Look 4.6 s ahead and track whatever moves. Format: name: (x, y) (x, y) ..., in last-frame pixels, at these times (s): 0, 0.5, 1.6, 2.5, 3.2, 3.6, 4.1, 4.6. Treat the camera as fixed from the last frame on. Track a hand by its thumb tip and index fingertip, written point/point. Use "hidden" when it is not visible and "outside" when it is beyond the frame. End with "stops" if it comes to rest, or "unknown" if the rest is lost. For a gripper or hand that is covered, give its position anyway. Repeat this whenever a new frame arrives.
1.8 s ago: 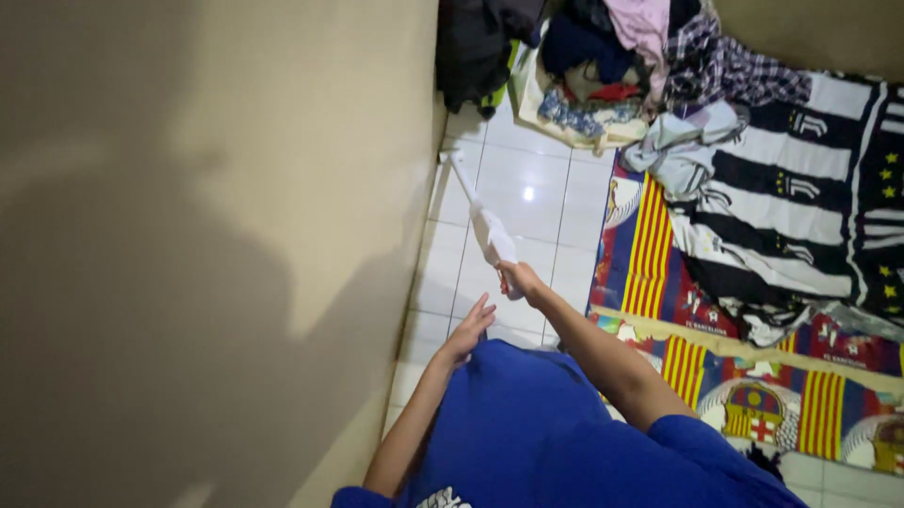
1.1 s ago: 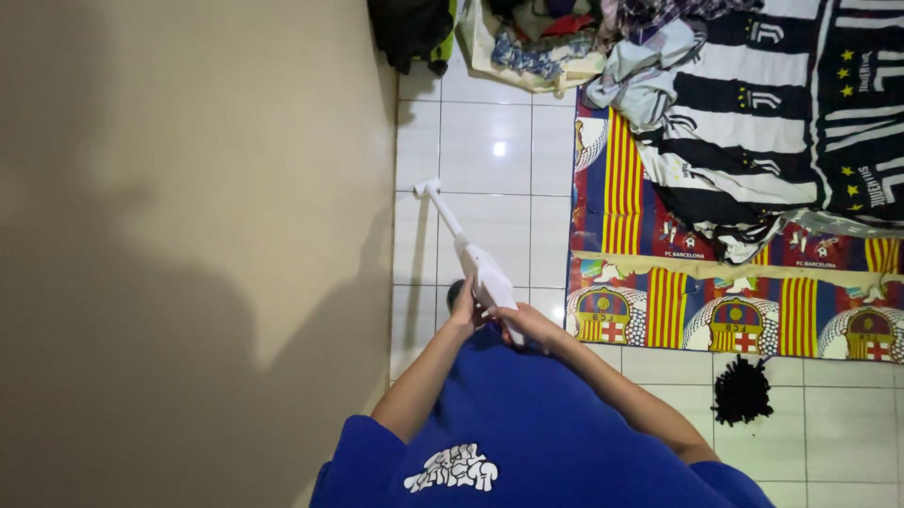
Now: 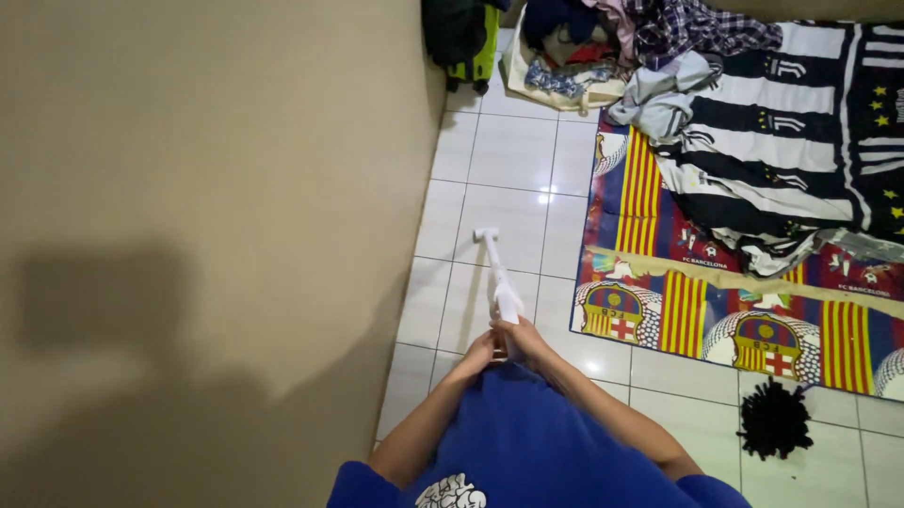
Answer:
white stick vacuum cleaner: (501, 288) (482, 361) (587, 401) (628, 310) (610, 345) (560, 296) (514, 256) (484, 300)
left hand: (499, 328)/(513, 330) (479, 418)/(491, 416) (578, 427)/(592, 419) (573, 417)/(577, 412) (562, 384)/(567, 382) (528, 339)/(535, 340) (480, 322)/(490, 319) (506, 337)/(513, 313)
right hand: (495, 323)/(496, 321) (467, 402)/(474, 403) (581, 464)/(585, 453) (620, 350)/(620, 342) (620, 395)/(620, 406) (562, 336)/(561, 346) (509, 285)/(511, 292) (490, 349)/(493, 359)

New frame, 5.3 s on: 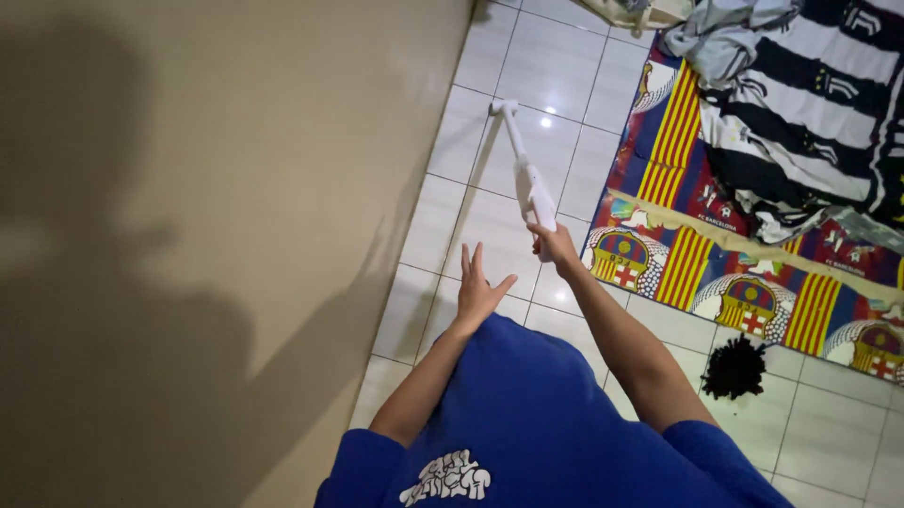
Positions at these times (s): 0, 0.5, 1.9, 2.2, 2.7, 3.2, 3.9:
white stick vacuum cleaner: (530, 181) (512, 228) (520, 306) (537, 386) (523, 426) (468, 386) (491, 483)
left hand: (516, 279)/(478, 242) (531, 286)/(503, 237) (531, 363)/(510, 321) (549, 446)/(539, 402) (534, 480)/(508, 432) (453, 490)/(421, 453) (489, 503)/(491, 480)
right hand: (531, 226)/(535, 231) (540, 280)/(535, 290) (542, 351)/(537, 361) (562, 442)/(556, 448) (552, 477)/(547, 485) (482, 419)/(481, 429) outside

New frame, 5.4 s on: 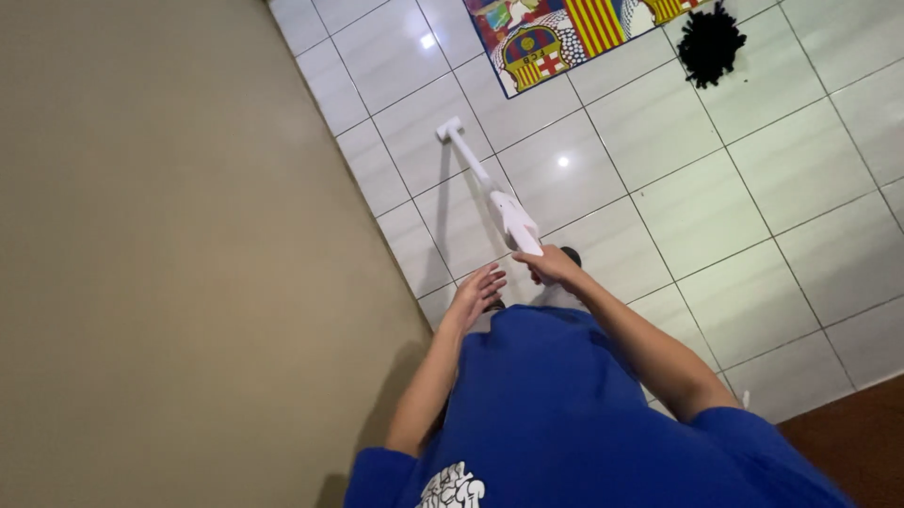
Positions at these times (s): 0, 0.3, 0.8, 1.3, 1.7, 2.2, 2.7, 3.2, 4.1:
white stick vacuum cleaner: (501, 206) (493, 243) (439, 218) (483, 227) (537, 253) (513, 176) (578, 169) (663, 194) (725, 20)
left hand: (487, 268)/(498, 266) (487, 265)/(499, 265) (439, 283)/(449, 281) (461, 279)/(471, 278) (493, 268)/(501, 270) (485, 273)/(491, 275) (551, 248)/(555, 250) (672, 232)/(664, 215) (804, 47)/(798, 37)
right hand: (515, 255)/(528, 269) (520, 292)/(540, 311) (459, 258)/(474, 272) (514, 272)/(528, 279) (570, 306)/(580, 326) (523, 224)/(541, 234) (604, 211)/(615, 230) (704, 243)/(712, 261) (826, 50)/(810, 49)

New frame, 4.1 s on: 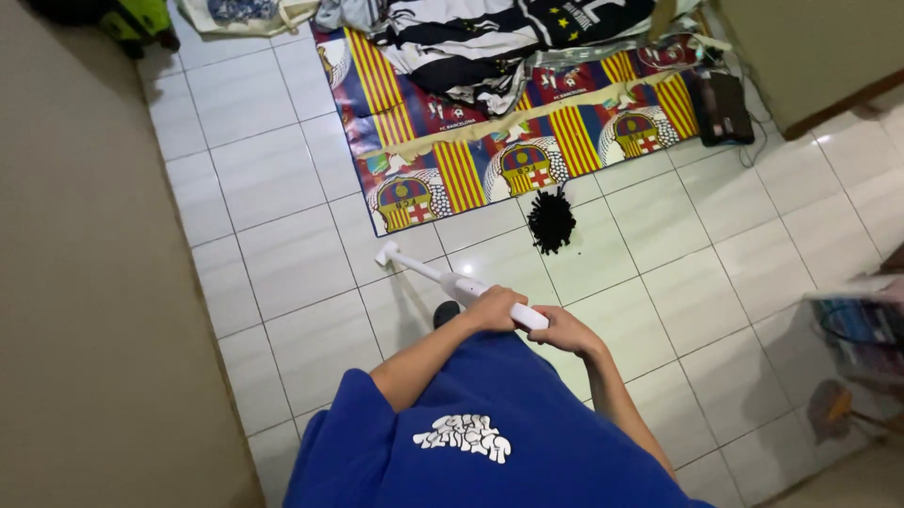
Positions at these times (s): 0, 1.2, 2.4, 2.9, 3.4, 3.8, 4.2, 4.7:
white stick vacuum cleaner: (465, 288) (498, 280) (339, 374) (328, 363) (375, 354) (406, 367) (402, 410) (422, 438)
left hand: (521, 325)/(518, 314) (541, 276)/(516, 267) (438, 400)/(416, 417) (383, 335)/(372, 351) (420, 319)/(411, 343) (436, 341)/(438, 357) (431, 382)/(421, 400) (490, 417)/(473, 421)
right hand: (531, 337)/(524, 329) (547, 277)/(543, 278) (367, 363)/(370, 357) (348, 354)/(359, 349) (387, 339)/(405, 344) (408, 354)/(428, 352) (399, 396)/(416, 400) (457, 426)/(472, 423)

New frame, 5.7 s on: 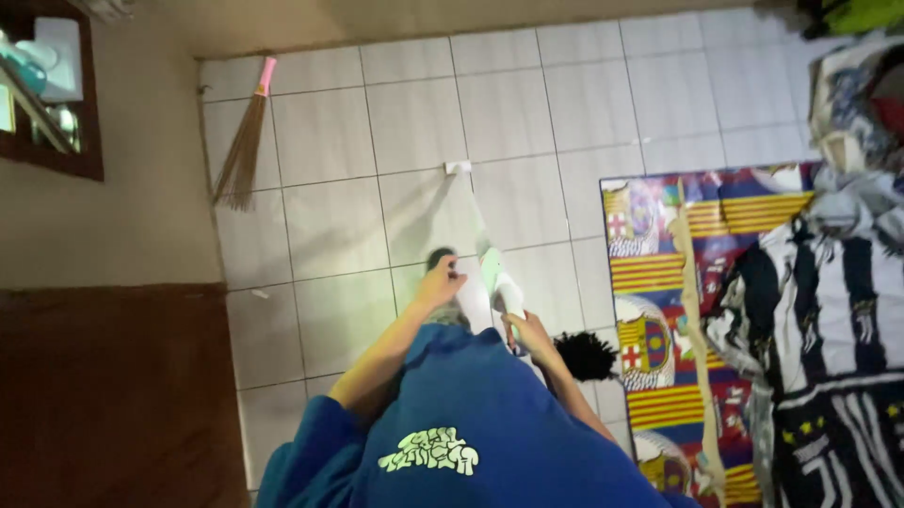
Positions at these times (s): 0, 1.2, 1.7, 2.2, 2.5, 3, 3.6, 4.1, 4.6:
white stick vacuum cleaner: (492, 265) (343, 125) (350, 192) (320, 178) (286, 162) (301, 197) (405, 259) (485, 382) (518, 411)
left hand: (469, 276)/(458, 257) (289, 216)/(292, 212) (362, 218)/(366, 214) (343, 227)/(346, 223) (316, 227)/(319, 223) (313, 203)/(343, 221) (415, 266)/(418, 285) (471, 375)/(475, 378) (493, 424)/(492, 423)
right hand: (506, 316)/(506, 323) (357, 149)/(363, 162) (386, 233)/(390, 245) (354, 215)/(359, 227) (318, 195)/(323, 205) (331, 227)/(344, 209) (404, 305)/(422, 282) (467, 435)/(487, 416) (478, 467)/(505, 456)

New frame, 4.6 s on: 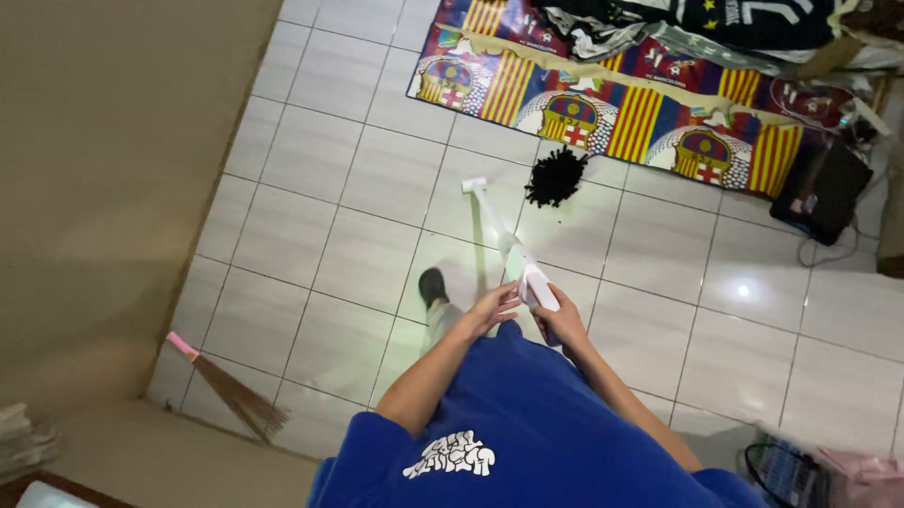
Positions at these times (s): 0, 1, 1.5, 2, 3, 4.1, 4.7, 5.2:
white stick vacuum cleaner: (514, 254) (437, 118) (427, 66) outside outside outside outside outside
left hand: (515, 281)/(523, 283) (426, 159)/(440, 165) (394, 104)/(410, 112) (370, 11)/(384, 22) outside outside outside outside
right hand: (534, 310)/(545, 283) (451, 165)/(453, 169) (430, 113)/(437, 112) (432, 28)/(438, 31) outside outside outside outside

